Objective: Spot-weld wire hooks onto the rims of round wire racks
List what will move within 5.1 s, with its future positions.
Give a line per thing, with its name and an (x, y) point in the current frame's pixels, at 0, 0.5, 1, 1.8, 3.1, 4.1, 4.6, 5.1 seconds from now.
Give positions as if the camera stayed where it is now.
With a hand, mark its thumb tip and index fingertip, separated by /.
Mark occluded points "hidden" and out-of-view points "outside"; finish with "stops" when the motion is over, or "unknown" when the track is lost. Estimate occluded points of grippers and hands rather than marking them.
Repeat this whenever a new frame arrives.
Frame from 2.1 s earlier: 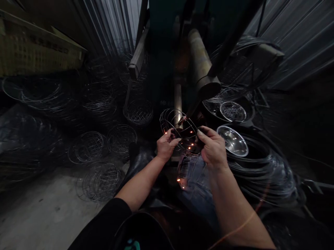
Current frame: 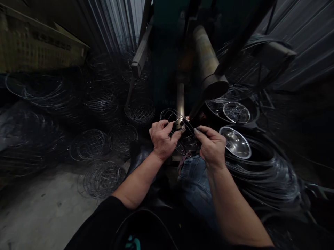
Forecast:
right hand: (195, 130)/(195, 129) (195, 123)/(197, 122) (209, 144)/(209, 140) (204, 139)/(205, 135) (197, 126)/(198, 125) (211, 147)/(212, 143) (201, 134)/(203, 131) (197, 132)/(198, 130)

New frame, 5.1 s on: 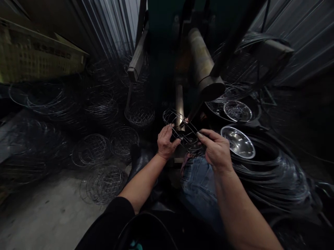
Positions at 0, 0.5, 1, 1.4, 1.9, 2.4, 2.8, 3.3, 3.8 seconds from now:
round wire rack: (183, 132) (182, 133) (183, 135) (183, 135) (183, 134) (183, 134) (184, 135) (187, 136) (172, 149)
left hand: (182, 138)/(174, 125) (183, 139)/(175, 127) (184, 140)/(174, 127) (183, 141)/(174, 127) (182, 138)/(171, 125) (182, 138)/(172, 126) (182, 139)/(172, 127) (181, 140)/(172, 128) (163, 145)/(159, 135)
right hand: (197, 134)/(198, 132) (200, 132)/(201, 129) (200, 132)/(202, 129) (199, 130)/(202, 128) (193, 123)/(194, 124) (196, 122)/(197, 122) (214, 142)/(216, 138) (214, 162)/(214, 158) (215, 161)/(214, 157)

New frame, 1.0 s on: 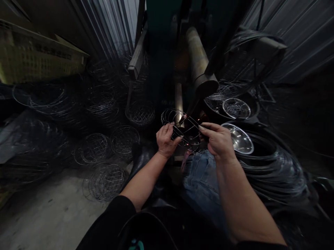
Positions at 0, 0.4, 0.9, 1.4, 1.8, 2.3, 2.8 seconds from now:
round wire rack: (182, 131) (182, 131) (182, 130) (182, 130) (184, 131) (187, 133) (172, 145)
left hand: (184, 137)/(174, 124) (183, 137)/(174, 124) (182, 134)/(171, 122) (182, 134)/(172, 123) (182, 136)/(172, 124) (181, 136)/(172, 124) (163, 141)/(159, 132)
right hand: (198, 127)/(201, 125) (198, 125)/(201, 124) (192, 119)/(193, 119) (194, 117)/(195, 118) (212, 137)/(215, 133) (213, 157)/(213, 153) (214, 156)/(213, 152)

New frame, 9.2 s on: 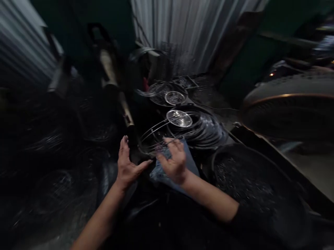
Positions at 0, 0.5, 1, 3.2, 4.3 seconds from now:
round wire rack: (154, 140) (132, 159) (133, 157) (135, 155) (132, 158)
bunch of small wire hooks: hidden hidden hidden (230, 165) (168, 153)
left hand: (148, 159)/(126, 137) (120, 167)/(110, 155) (126, 162)/(114, 151) (129, 160)/(117, 150) (123, 167)/(113, 151)
right hand: (158, 151)/(161, 139) (169, 149)/(170, 144) (233, 168)/(234, 166) (224, 163)/(229, 161) (164, 154)/(168, 150)

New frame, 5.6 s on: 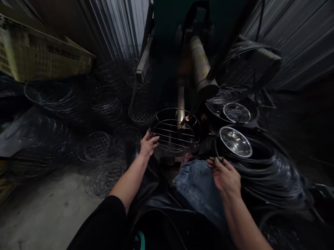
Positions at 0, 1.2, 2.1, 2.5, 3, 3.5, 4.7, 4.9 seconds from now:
round wire rack: (175, 130) (174, 136) (179, 131) (183, 127) (185, 110) (182, 111) (180, 108) (179, 109)
bunch of small wire hooks: (216, 160) (202, 145) (205, 141) (213, 136) (226, 128) (190, 132) (187, 124) (187, 125)
left hand: (159, 137)/(153, 130) (157, 136)/(152, 131) (161, 133)/(152, 121) (163, 126)/(156, 118) (169, 114)/(161, 105) (169, 114)/(163, 107) (167, 110)/(161, 103) (167, 110)/(161, 104)
right hand: (214, 159)/(216, 158) (199, 138)/(205, 142) (201, 133)/(208, 138) unknown

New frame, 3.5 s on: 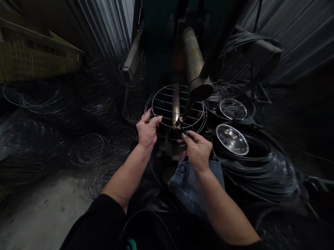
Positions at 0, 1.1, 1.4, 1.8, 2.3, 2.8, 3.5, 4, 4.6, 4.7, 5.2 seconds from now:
bunch of small wire hooks: (185, 134) (182, 126) (182, 127) (184, 129) (185, 137) (183, 132) (184, 143) (186, 135) (183, 130) stops
left hand: (162, 116)/(156, 107) (160, 111)/(154, 103) (160, 111)/(154, 103) (160, 110)/(155, 103) (160, 107)/(151, 100) (159, 107)/(149, 100) (159, 110)/(149, 103) (162, 113)/(152, 105) stops
right hand: (183, 134)/(183, 133) (182, 126)/(182, 126) (182, 126)/(183, 126) (187, 127)/(188, 127) (183, 136)/(187, 133) (181, 131)/(182, 131) (184, 141)/(192, 141) (188, 136)/(190, 133) (184, 129)/(183, 130) stops

